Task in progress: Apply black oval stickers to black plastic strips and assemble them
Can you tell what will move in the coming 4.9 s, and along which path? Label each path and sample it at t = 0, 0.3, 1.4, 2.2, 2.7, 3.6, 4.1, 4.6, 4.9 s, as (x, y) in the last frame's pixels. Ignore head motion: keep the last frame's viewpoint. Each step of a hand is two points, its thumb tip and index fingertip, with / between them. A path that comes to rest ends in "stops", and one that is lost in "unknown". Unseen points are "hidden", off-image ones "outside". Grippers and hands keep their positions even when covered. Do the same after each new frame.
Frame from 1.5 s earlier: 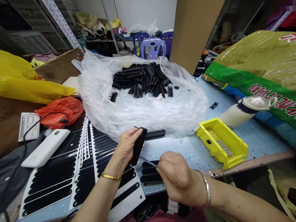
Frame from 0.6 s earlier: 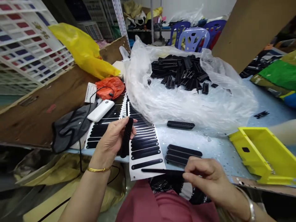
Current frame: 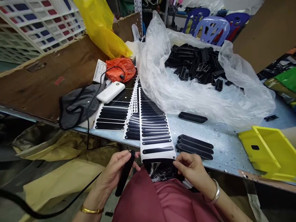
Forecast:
black plastic lattice strip: (125, 173) (131, 175) (136, 175) (162, 143) (184, 121) (197, 130) stops
black oval sticker: (159, 160) (158, 158) (160, 159) (153, 162) stops
thin black pick tool: (129, 150) (135, 154) (139, 155) (218, 130) (226, 145) hidden hidden (223, 148) (223, 148)
left hand: (133, 152)/(138, 157) (139, 158)/(144, 162) (147, 161)/(147, 163) (179, 135)/(174, 140) (200, 104)/(197, 115) (185, 124)/(185, 127) (144, 135)/(141, 141) (144, 154)/(141, 159) (140, 152)/(141, 155)
right hand: (173, 161)/(177, 167) (172, 160)/(175, 166) (172, 160)/(180, 171) (217, 125)/(214, 134) (223, 132)/(221, 128) (205, 133)/(203, 128) (214, 128)/(210, 127) (159, 155)/(157, 159) (156, 154)/(155, 158)

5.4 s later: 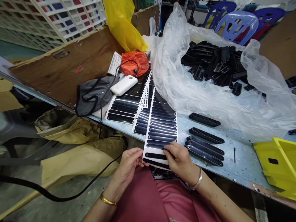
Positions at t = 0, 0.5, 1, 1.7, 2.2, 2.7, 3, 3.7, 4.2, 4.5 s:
black oval sticker: (158, 156) (158, 156) (159, 154) (220, 142) (228, 139) (224, 125) (217, 122) (208, 129) (205, 129) (204, 129)
left hand: (145, 151)/(146, 157) (150, 155)/(150, 157) (153, 152)/(152, 156) (150, 148)/(147, 149) (202, 118)/(198, 129) (214, 115)/(206, 119) (212, 115)/(204, 120) (195, 129)/(196, 127) stops
right hand: (166, 150)/(162, 153) (157, 160)/(153, 161) (151, 152)/(152, 156) (256, 152)/(252, 149) (255, 151)/(248, 147) (243, 134)/(241, 128) (223, 127)/(219, 126) (220, 133)/(215, 130) (216, 133)/(211, 132) (213, 132)/(209, 133)

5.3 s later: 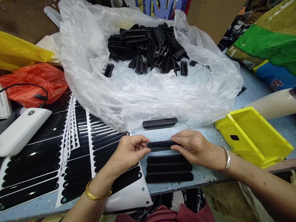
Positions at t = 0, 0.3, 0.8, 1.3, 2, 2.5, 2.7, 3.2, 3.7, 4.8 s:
left hand: (151, 149)/(152, 144) (151, 150)/(151, 145) (149, 147)/(151, 144) (152, 140)/(151, 146) (153, 140)/(151, 146) (152, 150)/(151, 144) stops
right hand: (173, 145)/(172, 145) (173, 145)/(172, 145) (172, 145)/(171, 145) (172, 144)/(173, 146) (172, 144)/(176, 148) (172, 144)/(173, 147) (172, 146)/(177, 149) (173, 146)/(174, 148) (175, 145)/(173, 147) (173, 146)/(172, 146)

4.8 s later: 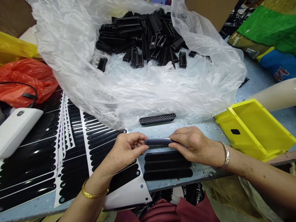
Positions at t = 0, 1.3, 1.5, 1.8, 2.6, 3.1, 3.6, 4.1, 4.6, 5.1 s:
left hand: (149, 147)/(150, 142) (148, 147)/(150, 142) (148, 148)/(150, 142) (148, 146)/(150, 142) (149, 139)/(150, 142) (150, 139)/(149, 142) (151, 146)/(150, 141) (153, 141)/(149, 144) stops

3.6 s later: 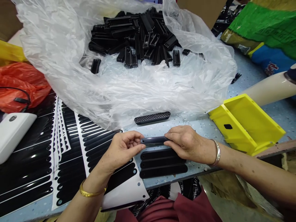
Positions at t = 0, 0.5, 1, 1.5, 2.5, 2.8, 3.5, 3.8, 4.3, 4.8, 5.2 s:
black plastic lattice strip: (156, 143) (156, 143) (156, 143) (156, 143) (156, 143) (156, 141) (157, 141) (158, 142) (160, 140) (162, 139) (158, 137)
black oval sticker: (156, 140) (156, 140) (156, 141) (157, 141) (158, 139) (158, 140) (159, 140) (160, 141) (162, 139) (164, 139) (160, 139)
thin black pick tool: hidden hidden hidden hidden (197, 133) (197, 133) (197, 133) (197, 133) (196, 134) (196, 135) (202, 129)
left hand: (146, 145)/(145, 140) (148, 140)/(144, 143) (147, 137)/(147, 140) (148, 138)/(147, 141) (147, 138)/(147, 140) (160, 143)/(155, 135) (162, 136)/(155, 142) (159, 130)/(154, 142) (160, 142)/(160, 140) (168, 144)/(167, 137) (175, 141)/(176, 140)
right hand: (166, 141)/(166, 142) (165, 141)/(165, 142) (166, 142)/(166, 142) (169, 144)/(163, 138) (168, 140)/(164, 138) (169, 141)/(164, 138) (168, 141)/(164, 139) (168, 141)/(164, 137) (175, 147)/(174, 132) (194, 134)/(199, 138) (199, 130)/(197, 132)

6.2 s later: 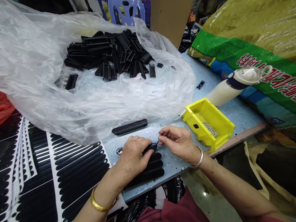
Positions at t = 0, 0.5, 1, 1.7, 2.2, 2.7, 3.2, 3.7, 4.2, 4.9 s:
thin black pick tool: (159, 141) (159, 141) (158, 141) (167, 131) (167, 129) (166, 129) stops
left hand: (151, 149)/(154, 147) (151, 149)/(156, 145) (151, 149)/(155, 147) (151, 149)/(155, 146) (151, 149)/(155, 146) (151, 149)/(155, 146) (152, 150)/(155, 147) (134, 152)/(140, 148) (135, 153)/(140, 148) (129, 150)/(131, 152)
right hand: (160, 137)/(159, 136) (155, 136)/(157, 137) (153, 148)/(158, 144) (167, 131)/(167, 135) (171, 130)/(169, 133) (168, 135)/(167, 138) (152, 149)/(155, 149) (152, 147)/(155, 149) (146, 153)/(151, 155) (144, 150)/(151, 151)

